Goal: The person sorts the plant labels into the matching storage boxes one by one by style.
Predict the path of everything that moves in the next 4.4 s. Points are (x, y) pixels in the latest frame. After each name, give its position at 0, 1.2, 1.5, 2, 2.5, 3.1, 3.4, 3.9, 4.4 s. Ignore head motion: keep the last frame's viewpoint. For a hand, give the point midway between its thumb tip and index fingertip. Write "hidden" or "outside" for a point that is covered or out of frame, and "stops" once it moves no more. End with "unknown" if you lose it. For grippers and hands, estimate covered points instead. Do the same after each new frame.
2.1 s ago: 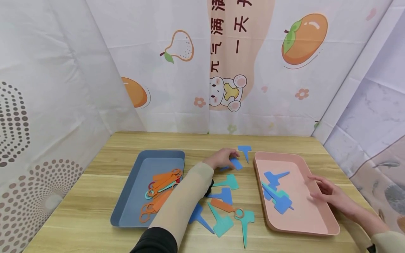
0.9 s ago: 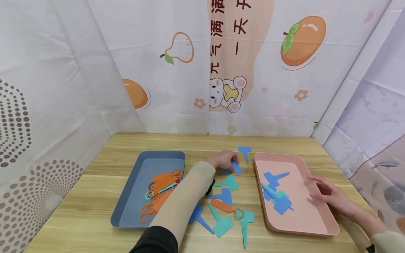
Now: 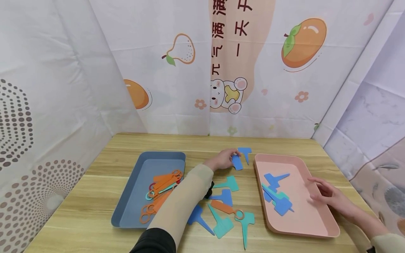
blue T-shaped plant label: (237, 162) (270, 168) (278, 182) (280, 193) (278, 200) stops
blue T-shaped plant label: (246, 152) (246, 152) (246, 152) (246, 152) (246, 152) (246, 152) (246, 151) (245, 156) (243, 160)
left hand: (236, 161) (269, 165) (279, 179) (283, 190) (272, 168) (252, 159) (252, 162) (244, 167) (241, 164)

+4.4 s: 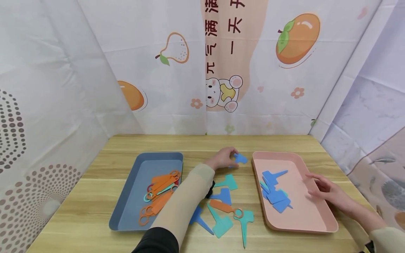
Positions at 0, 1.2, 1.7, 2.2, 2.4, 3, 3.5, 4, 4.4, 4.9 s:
blue T-shaped plant label: (240, 159) (239, 165) (239, 166) (238, 167) (238, 166) (239, 167) (241, 164) (255, 156) (272, 170) (278, 187)
left hand: (239, 162) (241, 167) (240, 168) (239, 168) (238, 168) (239, 169) (239, 163) (253, 154) (271, 167) (278, 181)

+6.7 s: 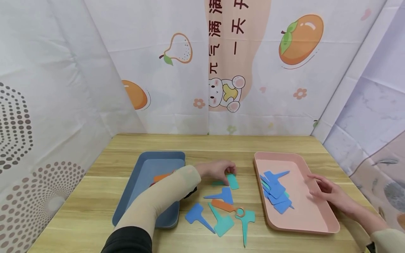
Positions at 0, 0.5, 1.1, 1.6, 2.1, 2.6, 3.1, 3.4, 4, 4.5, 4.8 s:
teal T-shaped plant label: (232, 182) (233, 180) (233, 176) (236, 169) (255, 160) (275, 168) (284, 184) (285, 187) (283, 191) stops
left hand: (232, 182) (235, 182) (235, 179) (240, 169) (256, 159) (277, 166) (284, 180) (284, 184) (278, 176) (255, 174) (241, 180)

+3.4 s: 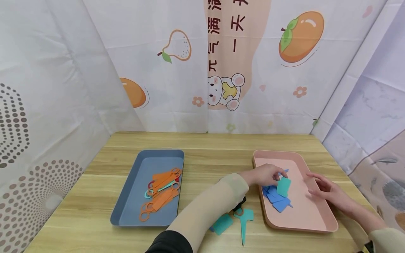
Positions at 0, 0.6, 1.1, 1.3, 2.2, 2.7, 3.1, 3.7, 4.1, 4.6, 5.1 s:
blue T-shaped plant label: (224, 195) (224, 195) (224, 195) (224, 195) (227, 190) (229, 187) (231, 187) (232, 186) (237, 181) (254, 168) (273, 173)
left hand: (283, 183) (277, 175) (254, 172) (240, 179) (230, 186) (230, 188) (233, 189) (233, 187) (238, 178) (255, 163) (274, 170)

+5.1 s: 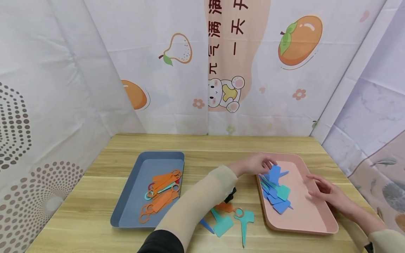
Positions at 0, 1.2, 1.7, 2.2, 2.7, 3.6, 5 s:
blue T-shaped plant label: (273, 174) (279, 190) stops
orange ring plant label: (226, 207) (226, 207) (226, 207) (226, 207) (226, 207) (229, 207) (194, 167)
left hand: (274, 171) (271, 176) (241, 181) (227, 200) (229, 208) (224, 206) (189, 169)

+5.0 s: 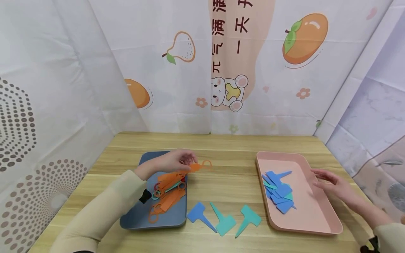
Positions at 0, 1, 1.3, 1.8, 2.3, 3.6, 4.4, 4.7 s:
orange ring plant label: (197, 167) (168, 174) stops
left hand: (192, 168) (161, 173) (159, 176) (161, 174) (161, 170) (188, 172) (201, 215) (200, 217)
right hand: (314, 177) (224, 170) (205, 176) (187, 176) (182, 182) (212, 168) (289, 174) (308, 179)

